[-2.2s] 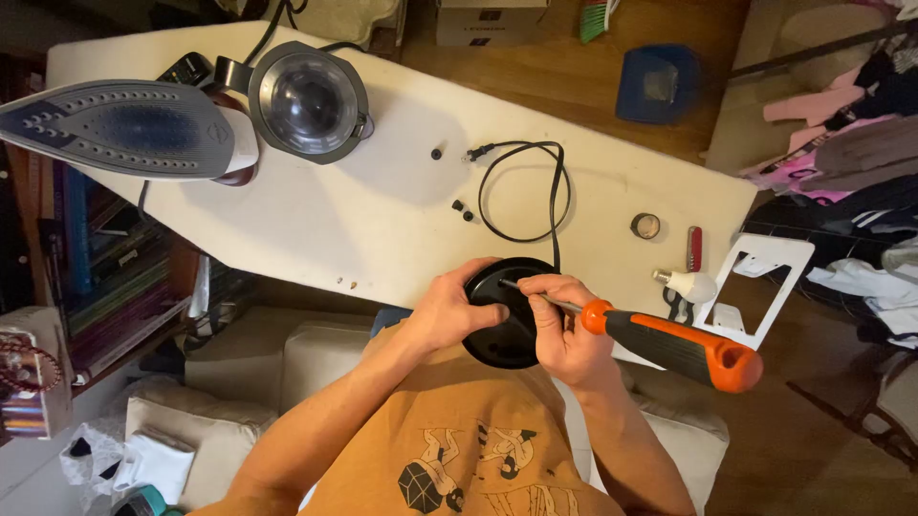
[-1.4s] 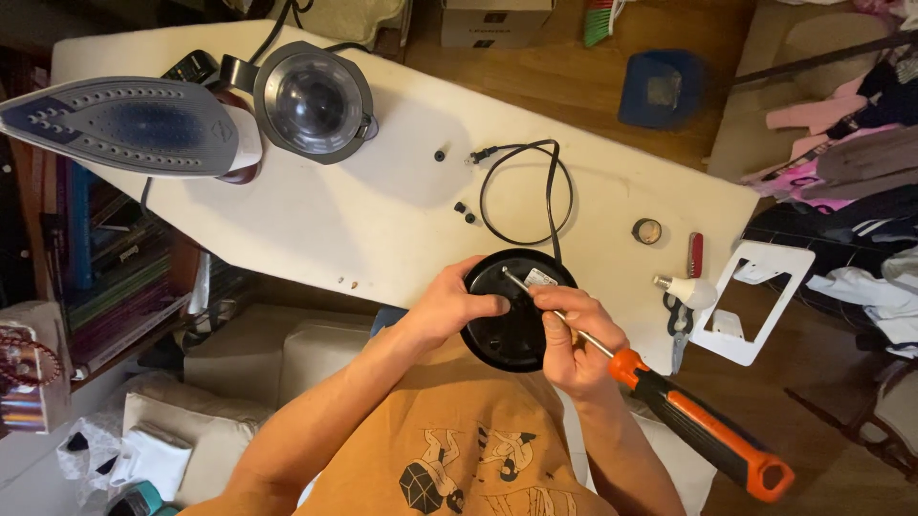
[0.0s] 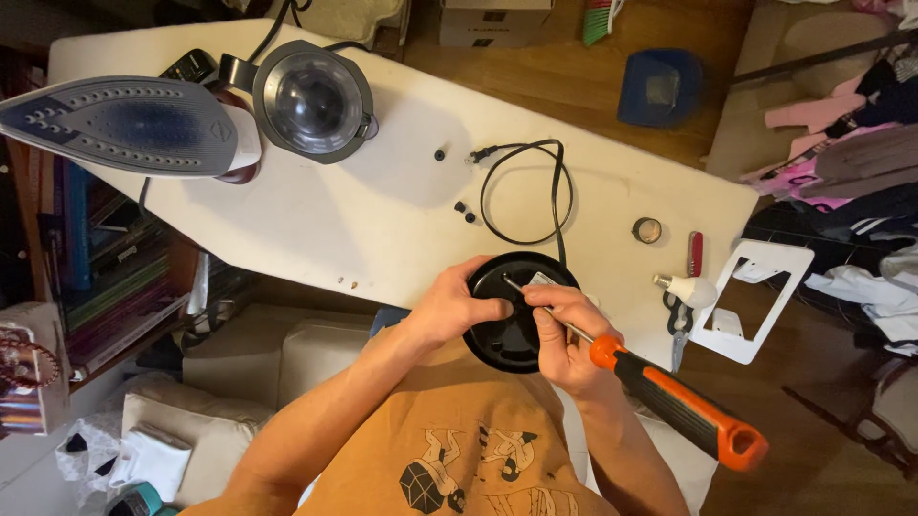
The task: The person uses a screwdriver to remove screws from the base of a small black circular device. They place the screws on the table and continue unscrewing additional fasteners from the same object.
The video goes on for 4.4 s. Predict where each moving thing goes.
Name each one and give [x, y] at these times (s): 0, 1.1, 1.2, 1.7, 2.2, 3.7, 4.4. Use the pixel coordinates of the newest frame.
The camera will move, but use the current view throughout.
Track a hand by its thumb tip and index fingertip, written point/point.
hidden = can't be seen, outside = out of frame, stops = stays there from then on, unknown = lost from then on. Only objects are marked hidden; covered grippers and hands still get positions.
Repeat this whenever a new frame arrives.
orange and black screwdriver: [638, 374] [639, 337] [646, 337] [659, 335] [668, 351] [658, 374] [657, 380]
right hand: [539, 307]/[551, 316] [539, 293]/[550, 301] [539, 294]/[557, 303] [542, 291]/[561, 306] [549, 298]/[567, 309] [549, 304]/[566, 315] [558, 309]/[573, 316]

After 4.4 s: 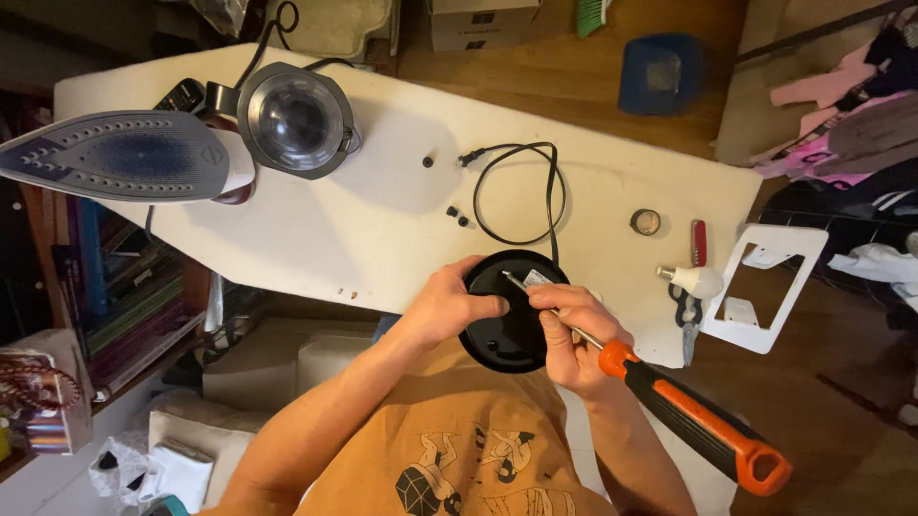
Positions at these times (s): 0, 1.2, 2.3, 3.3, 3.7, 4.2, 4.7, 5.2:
black round appliance base with cord: [514, 311] [516, 312] [520, 316] [510, 313] [506, 311] [508, 306] [519, 321] [522, 330]
orange and black screwdriver: [645, 381] [640, 369] [658, 358] [580, 361] [577, 338] [670, 307] [742, 309] [740, 333]
left hand: [512, 307]/[504, 269] [511, 307]/[503, 263] [514, 317]/[513, 265] [513, 313]/[502, 261] [512, 306]/[499, 258] [507, 306]/[502, 254] [511, 323]/[511, 266] [515, 328]/[518, 273]
right hand: [544, 312]/[558, 319] [541, 310]/[558, 316] [553, 308]/[561, 313] [510, 300]/[523, 326] [504, 286]/[513, 306] [565, 279]/[577, 283] [607, 297]/[646, 300] [593, 307]/[642, 310]

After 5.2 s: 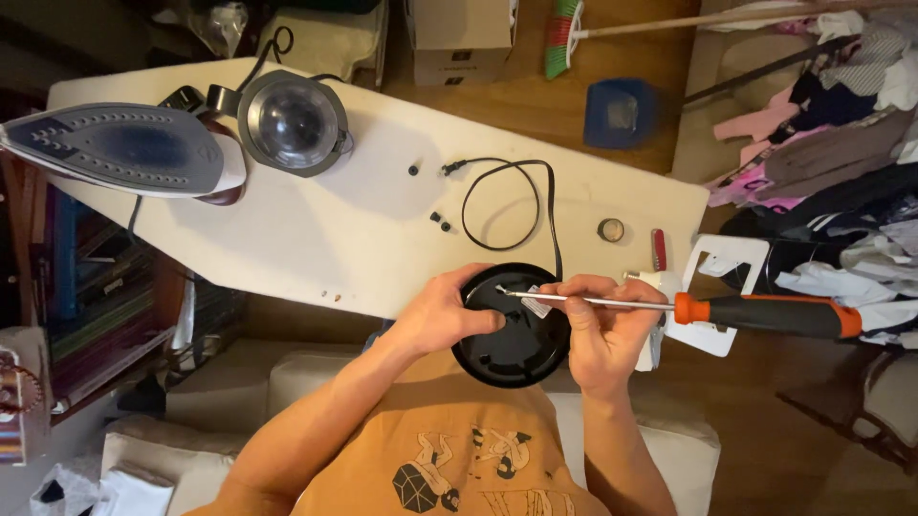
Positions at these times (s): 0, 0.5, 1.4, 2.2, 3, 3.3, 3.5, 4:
orange and black screwdriver: [703, 310] [706, 324] [696, 318] [693, 314] [684, 321] [679, 329] [678, 329] [670, 386]
right hand: [575, 296]/[619, 296] [574, 299]/[617, 303] [570, 296]/[611, 302] [567, 292]/[607, 296] [563, 294]/[603, 296] [558, 297]/[597, 300] [559, 295]/[596, 300] [555, 310]/[547, 302]

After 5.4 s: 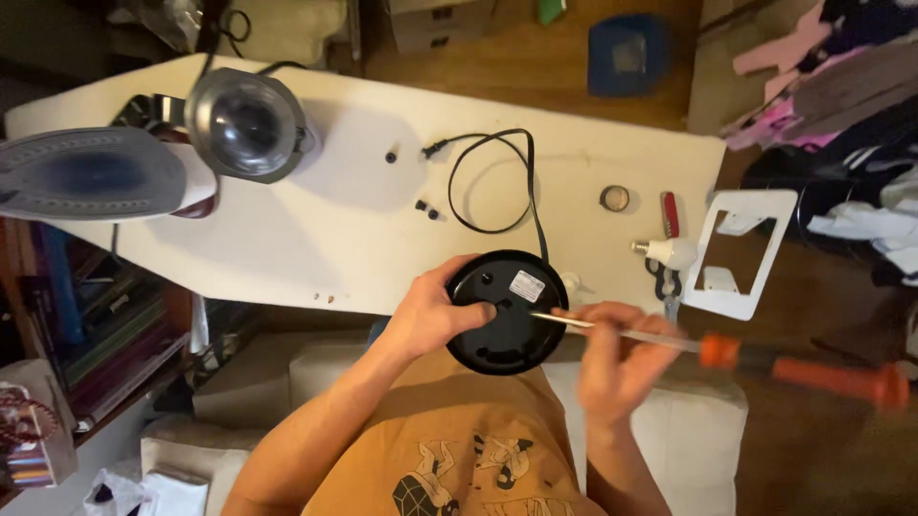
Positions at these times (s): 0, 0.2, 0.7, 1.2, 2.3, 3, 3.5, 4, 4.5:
orange and black screwdriver: [736, 355] [726, 307] [569, 241] [667, 268] [646, 321] [608, 324] [603, 321] [583, 303] [580, 324]
right hand: [595, 311]/[632, 331] [641, 307]/[661, 307] [541, 285]/[549, 290] [597, 290]/[607, 281] [522, 293]/[504, 287] [512, 301]/[500, 293] [487, 300]/[508, 291] [493, 299]/[509, 290] [488, 308]/[511, 296]

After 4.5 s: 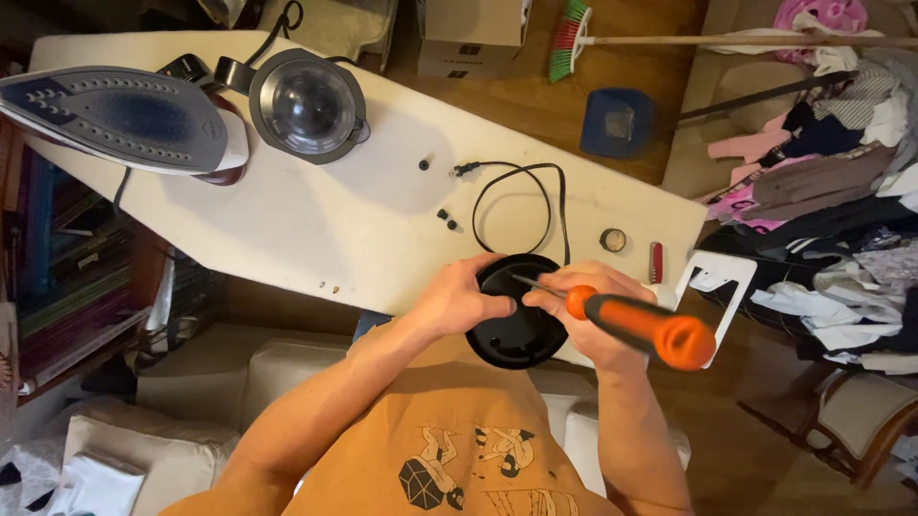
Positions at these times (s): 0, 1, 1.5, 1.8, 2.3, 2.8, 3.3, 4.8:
black round appliance base with cord: [516, 311] [514, 306] [512, 281] [506, 283] [504, 278] [503, 274] [508, 277] [512, 259]
orange and black screwdriver: [612, 314] [620, 280] [614, 264] [605, 283] [567, 271] [583, 240] [613, 262] [646, 391]
left hand: [517, 308]/[514, 263] [513, 301]/[505, 257] [499, 278]/[507, 240] [493, 280]/[502, 242] [488, 277]/[496, 240] [485, 274]/[491, 232] [497, 277]/[494, 234] [495, 260]/[497, 221]
right hand: [527, 294]/[552, 285] [605, 301]/[760, 263] [632, 303]/[671, 254] [583, 309]/[648, 270] [553, 296]/[573, 253] [571, 256]/[674, 206] [569, 274]/[733, 223] [603, 387]/[650, 362]

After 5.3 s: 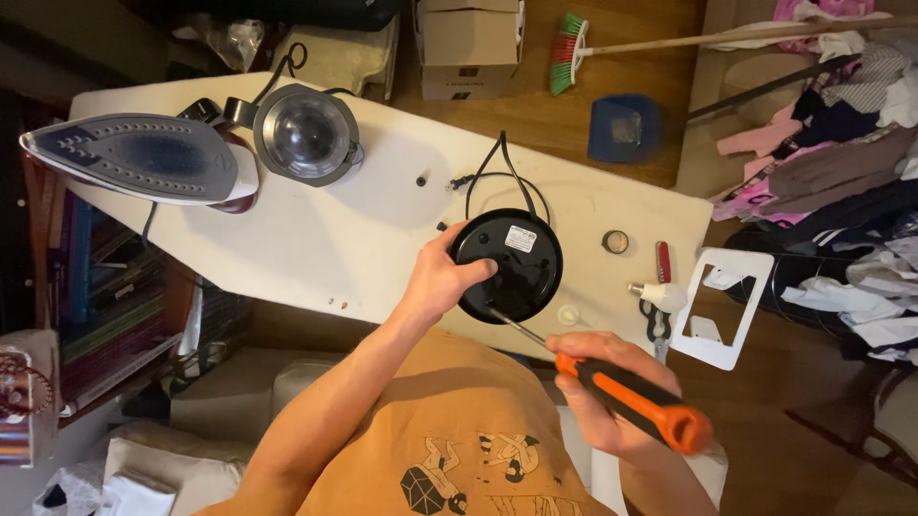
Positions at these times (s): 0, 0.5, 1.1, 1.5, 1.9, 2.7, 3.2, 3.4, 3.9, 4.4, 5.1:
orange and black screwdriver: [598, 380] [592, 364] [591, 373] [597, 364] [595, 363] [613, 380] [626, 389] [626, 391] [650, 389] [684, 411] [693, 413]
right hand: [561, 376]/[586, 351] [560, 360]/[592, 332] [551, 371]/[564, 345] [563, 362]/[591, 336] [564, 362]/[593, 332] [577, 375]/[583, 346] [598, 383]/[641, 363] [596, 386]/[636, 361] [619, 378]/[624, 359] [658, 410]/[706, 386] [667, 408]/[728, 399]

